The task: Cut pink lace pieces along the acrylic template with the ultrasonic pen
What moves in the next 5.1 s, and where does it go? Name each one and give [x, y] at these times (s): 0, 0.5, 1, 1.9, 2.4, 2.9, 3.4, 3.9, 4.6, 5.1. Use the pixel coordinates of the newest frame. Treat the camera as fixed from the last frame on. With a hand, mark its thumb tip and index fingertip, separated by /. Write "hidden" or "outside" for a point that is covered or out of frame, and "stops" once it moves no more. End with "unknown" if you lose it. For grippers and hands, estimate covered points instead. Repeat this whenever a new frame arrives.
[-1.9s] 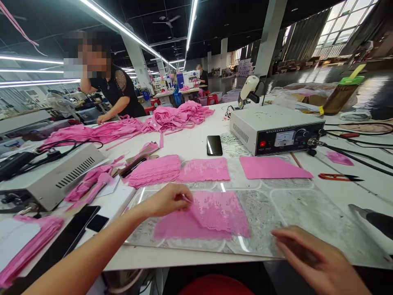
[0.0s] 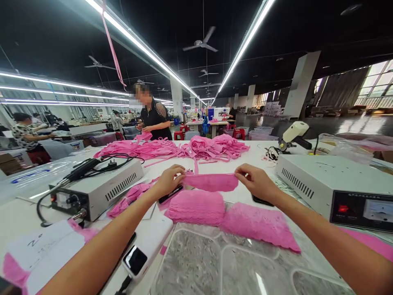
lined pink lace panel: [211, 184] [196, 201] [197, 201] hidden hidden hidden hidden hidden hidden hidden
lined pink lace panel: [211, 180] [196, 198] stops
pink lace piece: [258, 224] [258, 224] [258, 224] [252, 217] [252, 218] [251, 218] [253, 218] [264, 220] [257, 269] outside
pink lace piece: hidden hidden hidden hidden hidden hidden hidden hidden [253, 272] outside
left hand: [189, 179]/[189, 174] [180, 204]/[181, 199] [176, 203]/[177, 208] [232, 220]/[230, 213] [234, 218]/[232, 211] unknown
right hand: [235, 177]/[236, 181] [221, 205]/[218, 207] [225, 205]/[220, 205] [273, 231]/[273, 242] [274, 236]/[274, 242] [273, 235]/[275, 243] [276, 229]/[281, 237] [274, 226]/[282, 234] [294, 292]/outside outside

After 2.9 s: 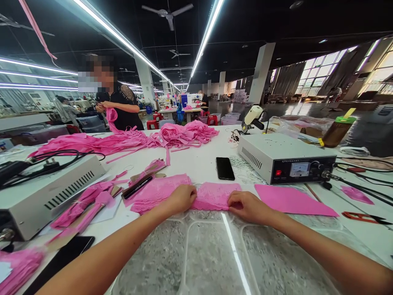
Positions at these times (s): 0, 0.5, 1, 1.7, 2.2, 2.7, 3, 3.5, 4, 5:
pink lace piece: [214, 196] [215, 195] [223, 195] [214, 239] [201, 268] [192, 267] [234, 264] [296, 267] [325, 270] outside
pink lace piece: hidden hidden hidden [214, 242] [196, 275] [189, 280] [201, 268] [243, 267] [253, 262] [253, 262]
right hand: [231, 206]/[232, 212] [232, 201]/[236, 206] [231, 199]/[237, 204] [241, 247]/[236, 261] [231, 291]/outside [187, 274]/[187, 265] [236, 226]/[241, 240] [349, 270]/[347, 279] [380, 277]/[372, 273] [291, 207]/[285, 204]

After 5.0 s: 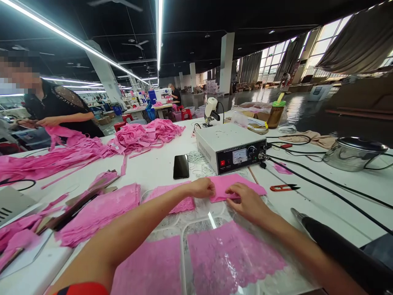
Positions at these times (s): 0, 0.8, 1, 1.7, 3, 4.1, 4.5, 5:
plain pink lining piece: [232, 186] [231, 247] [232, 259] [231, 262] [226, 271] [223, 269] [223, 270] [213, 251]
plain pink lining piece: [232, 188] [230, 249] [232, 262] [231, 265] [227, 274] [225, 271] [225, 273] [214, 253]
left hand: [219, 198]/[218, 193] [202, 263]/[202, 273] [201, 283]/outside [199, 283]/outside [252, 243]/[256, 252] [262, 246]/[265, 257] [257, 245]/[267, 256] [267, 256]/[269, 264]
right hand: [229, 198]/[225, 196] [264, 254]/[252, 259] [270, 267]/[255, 273] [271, 281]/[253, 270] [283, 252]/[290, 266] [285, 252]/[287, 262] [294, 264]/[291, 267] [284, 258]/[284, 268]

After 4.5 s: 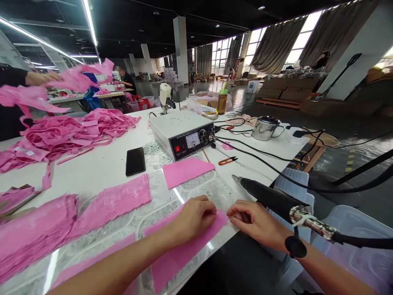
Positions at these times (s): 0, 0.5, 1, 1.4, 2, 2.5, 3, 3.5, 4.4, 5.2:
plain pink lining piece: [181, 250] [171, 237] [170, 238] [170, 237] [169, 237] [170, 236] [178, 244] [175, 245] outside outside
plain pink lining piece: [181, 252] [171, 239] [170, 239] [170, 239] [169, 238] [170, 237] [190, 247] [205, 233] [186, 252] [186, 252]
left hand: [208, 216]/[214, 222] [214, 221]/[216, 227] [217, 221]/[221, 226] [215, 220]/[218, 230] [215, 220]/[218, 231] [216, 223]/[219, 232] [208, 215]/[203, 225] [183, 204]/[184, 214] outside outside
right hand: [232, 219]/[230, 222] [224, 218]/[226, 225] [222, 219]/[224, 229] [221, 218]/[225, 229] [221, 221]/[224, 227] [223, 219]/[223, 227] [232, 217]/[233, 225] [222, 228]/[220, 230] [147, 241]/[147, 246] [127, 242]/[123, 253]

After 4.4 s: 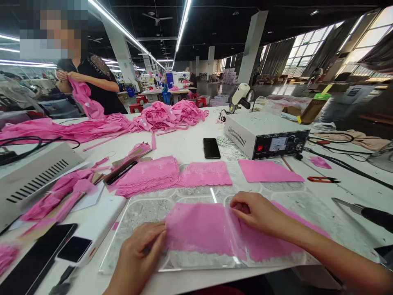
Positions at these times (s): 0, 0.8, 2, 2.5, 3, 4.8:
pink lace piece: [276, 242] [276, 242] [276, 242] [276, 242] [266, 228] [277, 230]
plain pink lining piece: [198, 228] [190, 225] [191, 225] [193, 225] [259, 187] [259, 187]
plain pink lining piece: [275, 238] [275, 238] [275, 238] [275, 238] [266, 226] [277, 226]
left hand: [165, 234]/[173, 231] [148, 249]/[157, 241] [149, 249]/[154, 243] [153, 255]/[161, 238] unknown
right hand: [236, 209]/[233, 213] [220, 202]/[218, 208] [235, 242]/[234, 250] [238, 246]/[233, 253] [325, 220]/[312, 219] [338, 232]/[313, 220]

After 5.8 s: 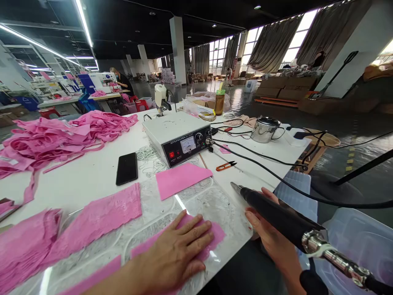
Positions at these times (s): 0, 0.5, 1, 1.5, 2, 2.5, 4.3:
black ultrasonic pen: [276, 217] [284, 215] [301, 204] [297, 229] [291, 227] [291, 226] outside
right hand: [249, 209]/[260, 189] [249, 200]/[261, 185] [275, 192]/[285, 182] [282, 223]/[275, 212] [274, 219]/[267, 212] [270, 219]/[267, 215] outside

